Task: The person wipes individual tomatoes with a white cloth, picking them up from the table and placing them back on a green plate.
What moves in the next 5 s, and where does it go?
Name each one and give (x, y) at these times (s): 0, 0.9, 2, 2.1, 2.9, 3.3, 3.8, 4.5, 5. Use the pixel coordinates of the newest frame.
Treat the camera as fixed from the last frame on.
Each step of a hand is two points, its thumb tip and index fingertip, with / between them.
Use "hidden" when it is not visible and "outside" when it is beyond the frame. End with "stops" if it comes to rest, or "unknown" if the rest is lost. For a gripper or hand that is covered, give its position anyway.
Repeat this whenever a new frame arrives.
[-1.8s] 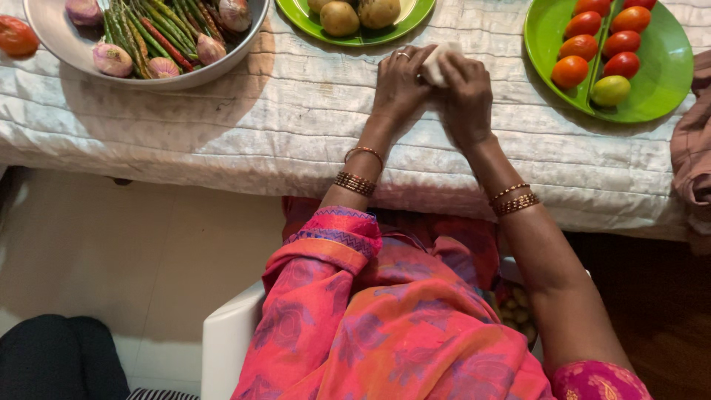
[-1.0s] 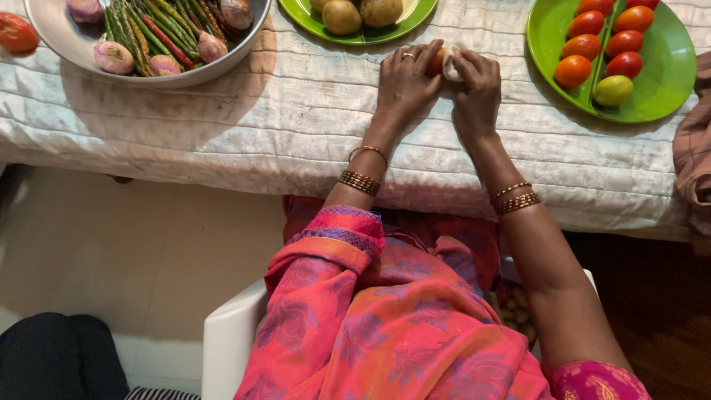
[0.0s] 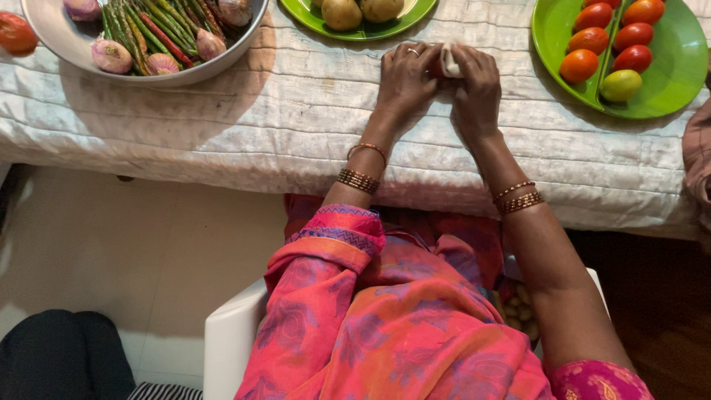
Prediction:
small white cloth: (450, 61) (437, 62) (434, 66) (440, 67) (435, 67) (438, 67) (441, 67) (449, 64) (430, 71)
left hand: (452, 81)/(446, 46) (446, 85)/(436, 40) (442, 91)/(433, 44) (439, 78)/(437, 43) (438, 87)/(432, 44) (438, 81)/(437, 44) (433, 74)/(425, 44) (441, 81)/(434, 49) (447, 94)/(431, 44)
right hand: (456, 71)/(454, 49) (437, 82)/(438, 65) (431, 86)/(435, 67) (442, 80)/(443, 60) (431, 93)/(432, 73) (436, 82)/(443, 57) (447, 83)/(447, 57) (455, 78)/(449, 56) (434, 90)/(433, 65)

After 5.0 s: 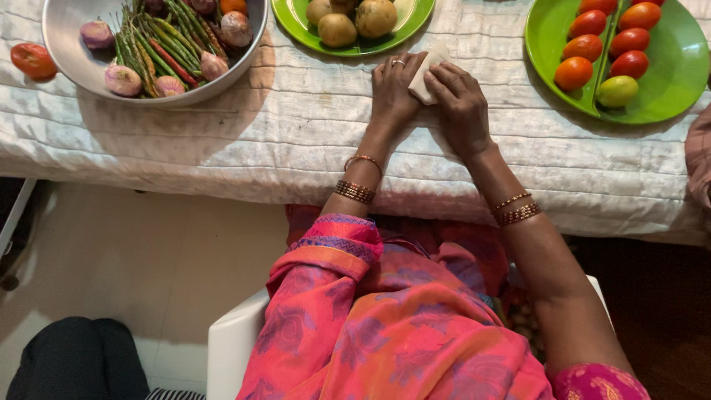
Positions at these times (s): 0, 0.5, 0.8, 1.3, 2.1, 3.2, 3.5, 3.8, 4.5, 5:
small white cloth: (425, 78) (447, 71) (453, 63) (467, 79) (448, 72) (445, 75) (449, 77) (451, 78) (450, 80) (439, 71)
left hand: (444, 99)/(426, 51) (437, 81)/(429, 50) (437, 84)/(425, 48) (438, 76)/(419, 41) (437, 86)/(424, 50) (445, 93)/(436, 59) (445, 94)/(433, 59) (444, 94)/(435, 62) (447, 96)/(432, 64) (440, 95)/(436, 60)
right hand: (431, 96)/(428, 72) (457, 88)/(450, 57) (457, 83)/(458, 57) (490, 76)/(489, 59) (456, 75)/(456, 51) (448, 91)/(450, 59) (449, 91)/(453, 60) (445, 94)/(453, 58) (447, 95)/(453, 61) (432, 97)/(439, 66)

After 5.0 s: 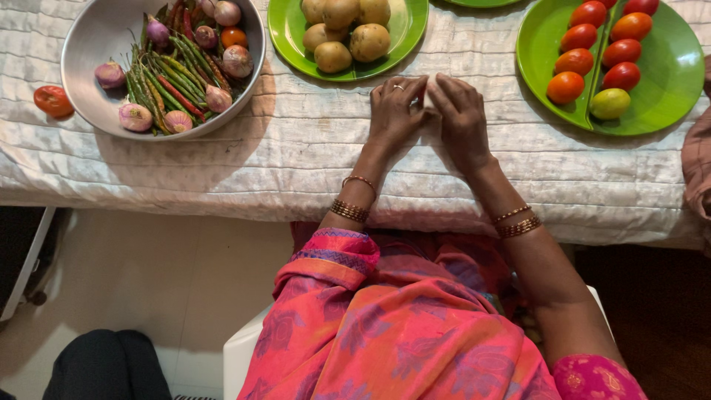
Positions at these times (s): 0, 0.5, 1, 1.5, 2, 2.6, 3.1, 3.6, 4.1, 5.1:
small white cloth: (432, 87) (444, 94) (431, 88) (442, 90) (443, 96) (440, 91) (444, 98) (439, 92) (449, 94) (449, 94)
right hand: (427, 111)/(431, 83) (435, 109)/(444, 76) (428, 112)/(428, 88) (437, 107)/(441, 76) (438, 109)/(445, 78) (437, 107)/(441, 77) (444, 106)/(447, 78) (435, 109)/(444, 77) (444, 106)/(453, 78) (450, 104)/(451, 79)

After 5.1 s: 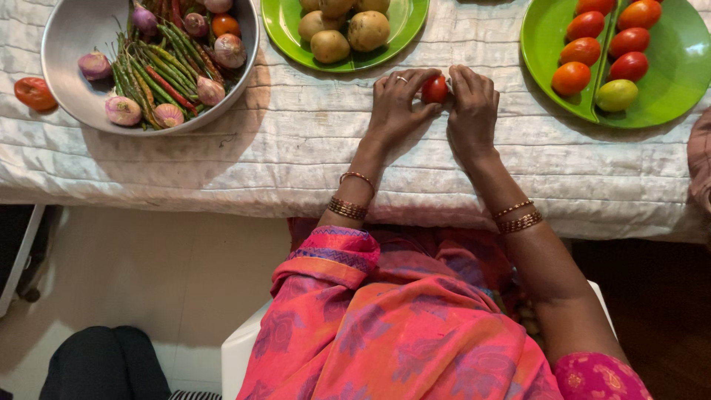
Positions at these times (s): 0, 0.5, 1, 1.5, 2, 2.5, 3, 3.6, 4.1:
small white cloth: (450, 84) (431, 82) (447, 78) (445, 79) (443, 84) (452, 86) (443, 84) (450, 86) (450, 85)
right hand: (451, 95)/(452, 68) (430, 107)/(431, 79) (452, 96)/(450, 66) (440, 100)/(448, 69) (443, 99)/(446, 66) (442, 93)/(453, 66) (439, 100)/(447, 67) stops

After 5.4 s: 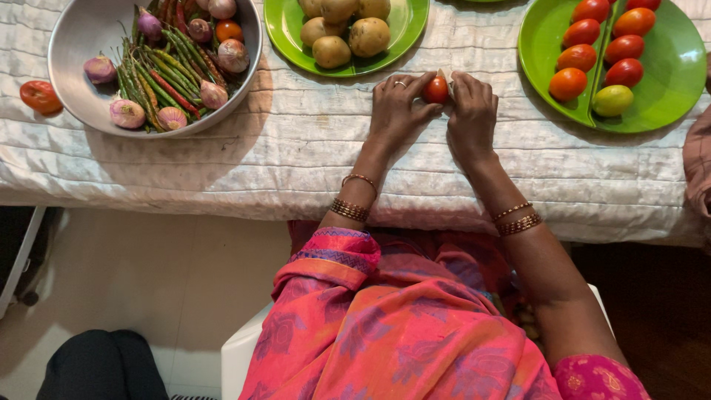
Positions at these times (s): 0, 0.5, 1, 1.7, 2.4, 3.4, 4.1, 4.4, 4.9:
small white cloth: (449, 86) (449, 88) (434, 83) (425, 81) (442, 98) (446, 98) (431, 90) (442, 89) (432, 89)
left hand: (441, 113)/(434, 72) (441, 110)/(432, 75) (433, 106)/(422, 74) (428, 107)/(417, 73) (440, 118)/(433, 89) (437, 119)/(427, 86) (436, 119)/(424, 86) (443, 125)/(436, 91) (437, 121)/(428, 91)
right hand: (444, 102)/(454, 74) (443, 103)/(449, 76) (433, 99)/(434, 69) (428, 103)/(428, 79) (434, 115)/(442, 88) (440, 114)/(443, 90) (427, 121)/(427, 98) (440, 111)/(442, 83) (423, 121)/(426, 101)

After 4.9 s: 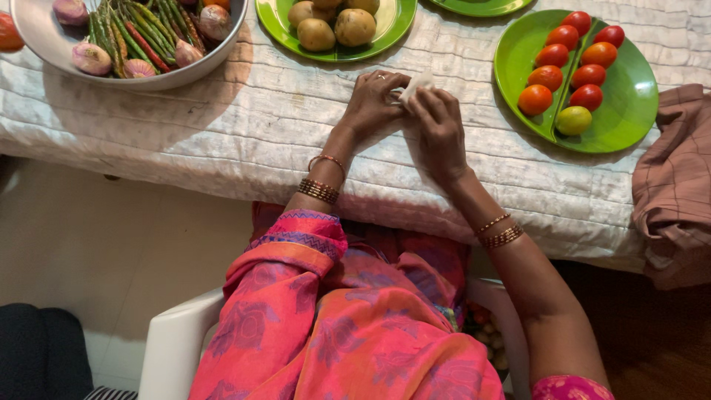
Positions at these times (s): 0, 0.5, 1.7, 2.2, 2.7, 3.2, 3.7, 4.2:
right hand: (404, 119)/(409, 99) (414, 112)/(419, 86) (404, 119)/(407, 96) (419, 114)/(424, 87) (408, 124)/(403, 104) (412, 116)/(418, 90) (415, 117)/(423, 92) (407, 125)/(405, 101)

